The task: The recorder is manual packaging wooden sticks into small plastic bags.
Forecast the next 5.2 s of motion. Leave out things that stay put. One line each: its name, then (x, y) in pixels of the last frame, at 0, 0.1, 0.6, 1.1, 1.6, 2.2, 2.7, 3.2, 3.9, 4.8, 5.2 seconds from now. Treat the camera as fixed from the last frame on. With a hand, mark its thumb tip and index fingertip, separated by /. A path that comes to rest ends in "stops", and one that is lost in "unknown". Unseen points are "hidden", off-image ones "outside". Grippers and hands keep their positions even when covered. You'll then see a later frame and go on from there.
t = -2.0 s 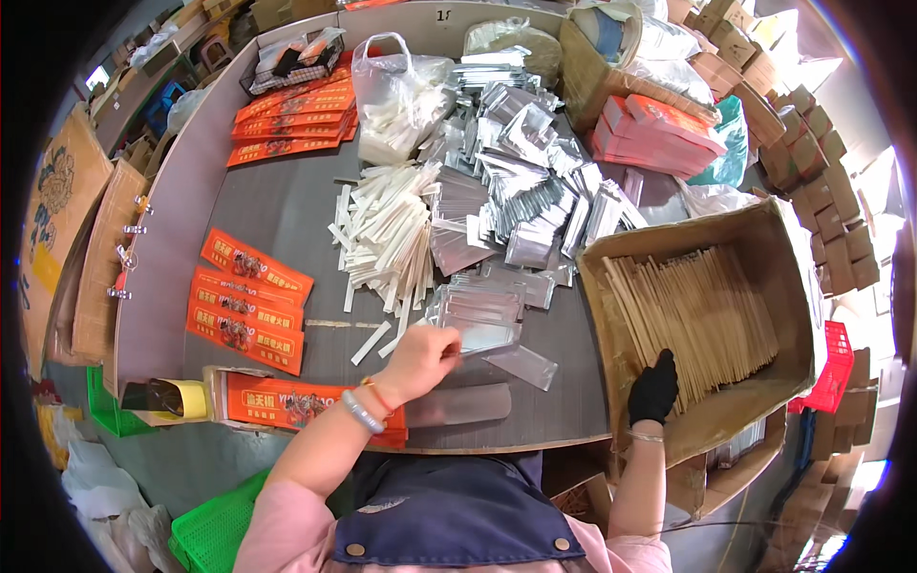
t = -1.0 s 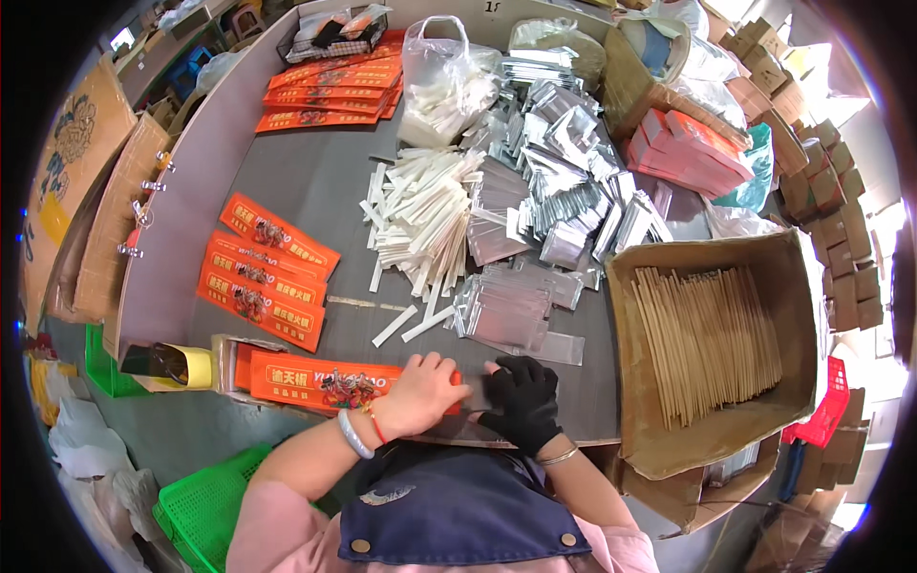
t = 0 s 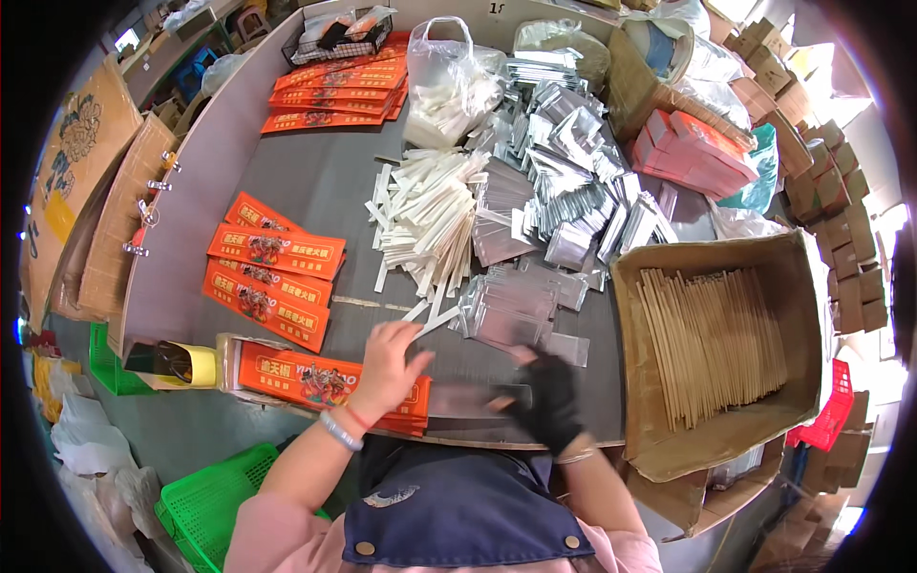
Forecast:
flat metal guide blade: (466, 401) (496, 399) (496, 399) (496, 399) (496, 399) (522, 381) (502, 393) (475, 398) (490, 398) (490, 398) (492, 390)
orange printed pouch: (330, 384) (330, 384) (330, 384) (330, 384) (352, 387) (357, 386) (278, 242) stops
orange printed pouch: hidden hidden hidden hidden hidden hidden (334, 384) (334, 384) (334, 384) (359, 387) (357, 387)
pair of wooden sticks: hidden hidden hidden (582, 352) (494, 386) hidden hidden hidden hidden hidden hidden
small clear plastic packet: hidden hidden (515, 335) (497, 402) (475, 390) hidden hidden hidden hidden hidden hidden
small clear plastic packet: hidden hidden hidden hidden hidden hidden hidden hidden (513, 328) (481, 402) hidden
white wrapped toothpick: (437, 321) (441, 320) (516, 334) (488, 399) (476, 397) hidden hidden hidden hidden hidden hidden
left hand: (431, 363)/(419, 329) (429, 338)/(424, 324) (491, 331)/(498, 317) (471, 408)/(468, 386) (446, 419)/(455, 370) (454, 406)/(470, 385) (427, 397)/(396, 346) (426, 384)/(402, 335) (484, 335)/(488, 320) (451, 420)/(454, 373) (454, 402)/(469, 382)
right hand: (505, 396)/(526, 357) (600, 371)/(623, 351) (658, 380)/(667, 374) (624, 385)/(627, 375) (525, 399)/(527, 388) (473, 413)/(491, 375) (521, 421)/(542, 380) (463, 418)/(478, 372) (648, 391)/(658, 385) (513, 400)/(516, 388) (479, 415)/(496, 369)

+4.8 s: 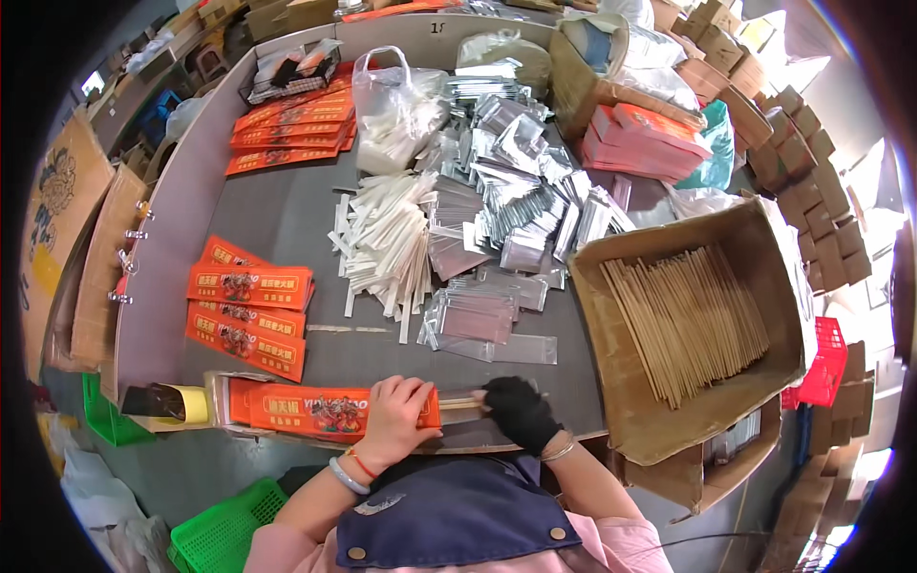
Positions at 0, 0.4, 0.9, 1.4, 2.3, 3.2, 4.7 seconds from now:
flat metal guide blade: (466, 408) (466, 398) (479, 400) (436, 415) (475, 413) (475, 413) (470, 419)
orange printed pouch: (341, 411) (339, 411) (245, 315) (245, 315) (245, 315) (245, 315) hidden
small clear plastic packet: hidden hidden hidden hidden (479, 325) (466, 414) hidden
white wrapped toothpick: hidden hidden hidden hidden (469, 332) (458, 411) hidden
left hand: (433, 433)/(428, 387) (432, 414)/(443, 393) (410, 419)/(372, 372) (413, 395)/(390, 353) (449, 342)/(454, 319) (427, 430)/(424, 394) (417, 421)/(372, 369)
right hand: (490, 406)/(491, 394) (458, 424)/(467, 378) (500, 425)/(515, 384) (460, 420)/(478, 367) (627, 358)/(640, 359) (565, 407)/(561, 392) (487, 444)/(498, 403)

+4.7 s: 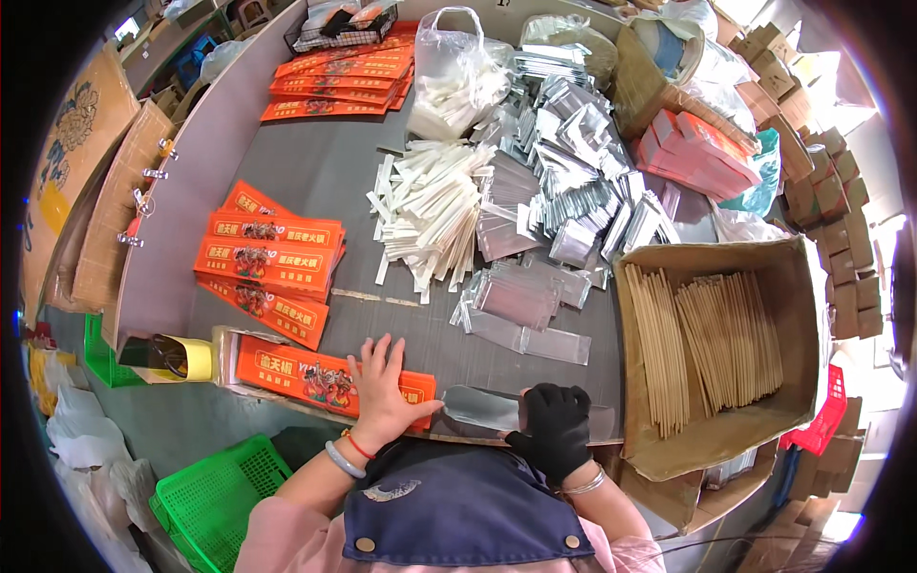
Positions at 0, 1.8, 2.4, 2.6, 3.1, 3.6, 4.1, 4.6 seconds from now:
flat metal guide blade: (499, 411) (495, 402) (495, 402) (495, 402) (491, 396) (506, 396) (467, 395) (505, 395)
orange printed pouch: (330, 382) (330, 382) (330, 382) (354, 385) (359, 385) (270, 242) stops
pair of wooden sticks: hidden (683, 328) (518, 380) (485, 399) hidden hidden hidden hidden
small clear plastic packet: hidden (517, 311) (483, 398) (481, 407) hidden hidden hidden hidden
white wrapped toothpick: hidden (508, 316) (474, 398) hidden hidden hidden hidden hidden
white wrapped toothpick: hidden (479, 352) (479, 352) (479, 352) (479, 352) (479, 352) (479, 352) (517, 315)
left hand: (436, 403)/(398, 343) (493, 316)/(500, 296) (451, 411)/(453, 380) (447, 425)/(452, 378) (454, 414)/(471, 393) (432, 400)/(396, 345) (435, 385)/(415, 334) (494, 325)/(498, 311)
right hand: (506, 437)/(525, 397) (667, 394)/(668, 393) (579, 406)/(574, 392) (529, 408)/(522, 394) (487, 418)/(504, 375) (520, 422)/(543, 383) (472, 420)/(488, 377) (648, 390)/(658, 389)

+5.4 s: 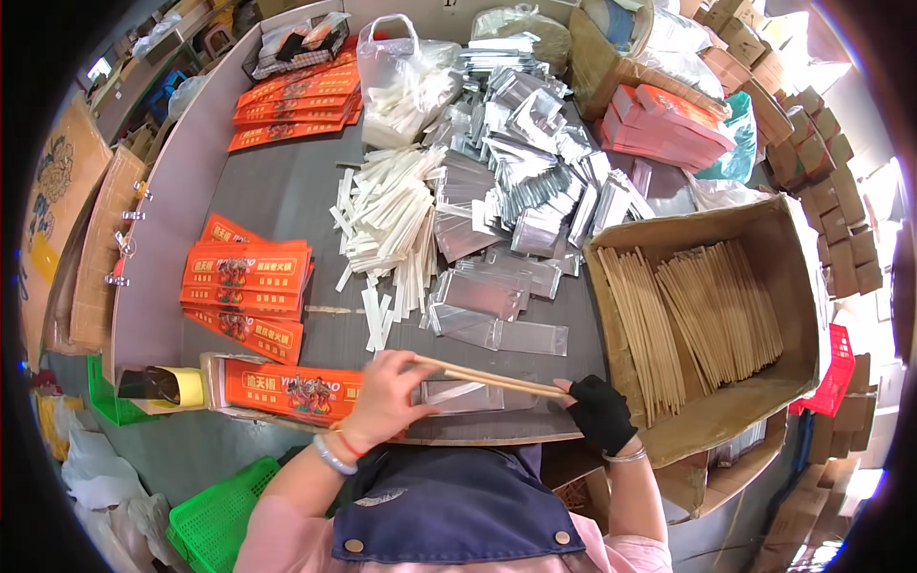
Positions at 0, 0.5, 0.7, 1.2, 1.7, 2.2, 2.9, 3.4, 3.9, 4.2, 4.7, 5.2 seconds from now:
flat metal guide blade: (484, 398) (484, 398) (486, 379) (473, 385) (422, 400) (466, 391) (466, 391) (466, 391) (481, 357) (477, 396) (463, 396) (463, 396)
orange printed pouch: (311, 394) (338, 393) (335, 392) (240, 261) (240, 261) (240, 261) (240, 261) (240, 261) (240, 261) (240, 261) hidden hidden
orange printed pouch: hidden hidden hidden (310, 393) (310, 393) (310, 393) (310, 393) (335, 394) (265, 300) (236, 299) stops
pair of wooden sticks: hidden hidden hidden hidden hidden hidden (509, 363) (473, 380) hidden hidden hidden hidden
left hand: (429, 412)/(429, 375) (437, 414)/(439, 368) (430, 408)/(447, 378) (405, 401)/(367, 349) (401, 375)/(369, 338) (411, 326)/(406, 317) (438, 405)/(434, 377) (432, 415)/(433, 365) (376, 361)/(379, 333) (414, 405)/(370, 352) (392, 330)/(375, 316) (458, 310)/(457, 294)
right hand: (565, 400)/(559, 382) (498, 389)/(503, 376) (455, 407)/(465, 367) (497, 414)/(514, 372) (434, 421)/(444, 372) (639, 369)/(651, 364) (575, 384)/(573, 371) (497, 389)/(505, 376) (498, 402)/(522, 362) (501, 419)/(522, 379) (572, 359)/(596, 340) (635, 369)/(642, 368)

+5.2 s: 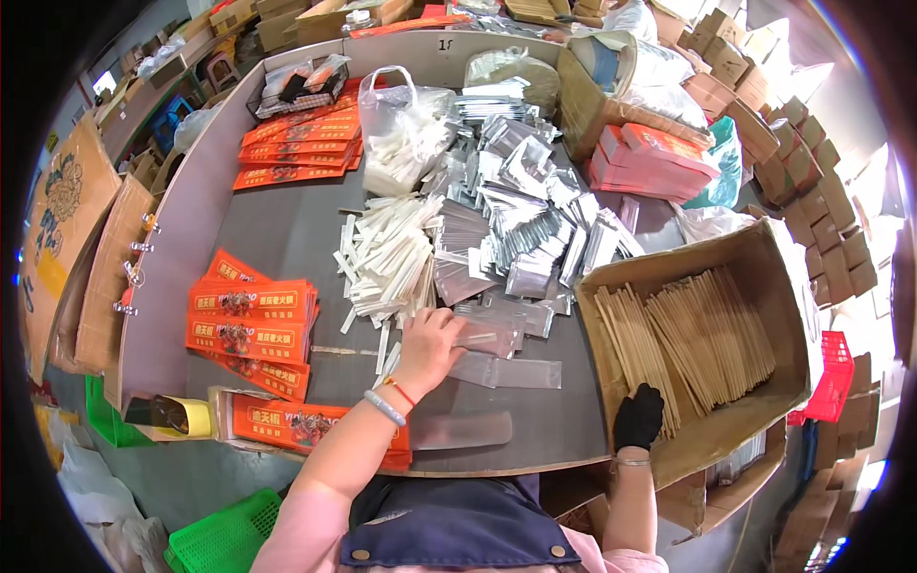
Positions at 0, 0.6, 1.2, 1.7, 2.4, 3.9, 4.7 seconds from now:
flat metal guide blade: (461, 431) (461, 431) (461, 431) (484, 410) (476, 430) stops
orange printed pouch: (315, 428) (315, 428) (342, 424) (248, 321) stops
orange printed pouch: hidden hidden hidden (318, 429) (318, 429) (318, 429) (348, 429)
pair of wooden sticks: hidden hidden hidden hidden hidden (506, 396) (485, 421)
small clear plastic packet: (484, 337) (468, 429) hidden hidden hidden hidden hidden
white wrapped toothpick: (477, 337) (458, 427) hidden hidden hidden hidden hidden
left hand: (460, 350)/(459, 335) (442, 439)/(440, 409) (443, 435)/(449, 400) (395, 417)/(371, 373) (395, 365)/(379, 347) (451, 426)/(442, 419) (442, 454)/(445, 409)
right hand: (631, 400)/(638, 399) (556, 426)/(551, 413) (450, 436)/(457, 403) (506, 438)/(528, 402) (551, 407)/(571, 381) (569, 414)/(562, 397) (512, 427)/(515, 411)

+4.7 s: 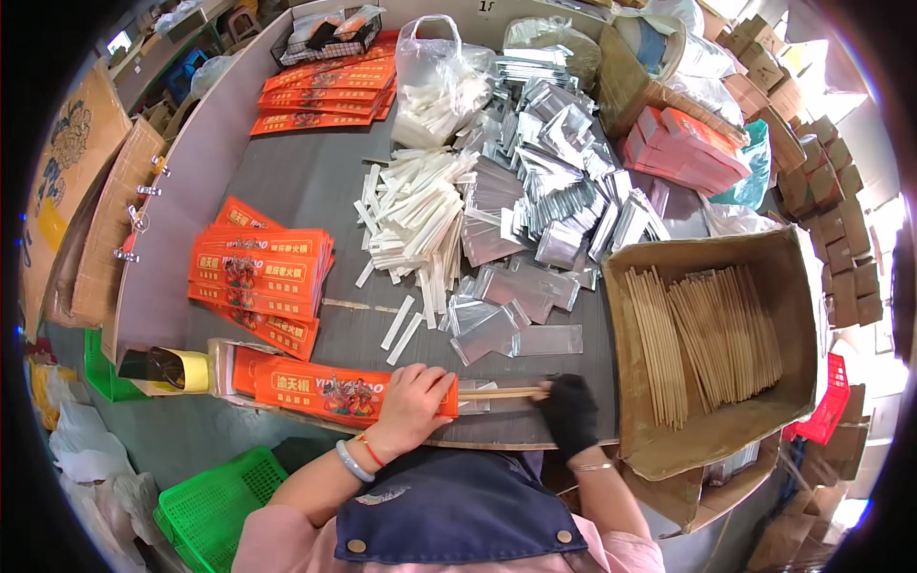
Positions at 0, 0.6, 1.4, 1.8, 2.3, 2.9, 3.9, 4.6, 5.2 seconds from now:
flat metal guide blade: (499, 397) (507, 376) (482, 402) (482, 402) (482, 402) (482, 402) (499, 391) (476, 399) (476, 399)
orange printed pouch: (352, 391) (270, 294) (252, 322) stops
orange printed pouch: hidden (324, 389) (324, 389) (324, 389) (324, 389) (330, 390) (252, 271) stops
small clear plastic packet: hidden hidden (490, 333) (491, 327) (480, 403) (468, 402) hidden hidden hidden
white wrapped toothpick: (404, 338) (404, 338) (413, 332) (493, 336) (467, 403) hidden hidden hidden hidden
white wrapped toothpick: (397, 322) (397, 322) (397, 322) (397, 322) (397, 322) (397, 322) (397, 322) (400, 316) (549, 338)
left hand: (449, 423)/(457, 377) (384, 358)/(378, 328) (403, 342)/(396, 339) (480, 344)/(473, 332) (453, 414)/(458, 391) (434, 427)/(437, 382) (419, 400)/(388, 351) (394, 333)/(385, 322) (522, 351)/(525, 329)
right hand: (522, 400)/(527, 384) (524, 410)/(551, 373) (628, 378)/(645, 369) (648, 386)/(657, 381) (645, 388)/(651, 383) (527, 413)/(523, 399) (515, 421)/(541, 383) (619, 375)/(641, 365) (644, 391)/(654, 387)

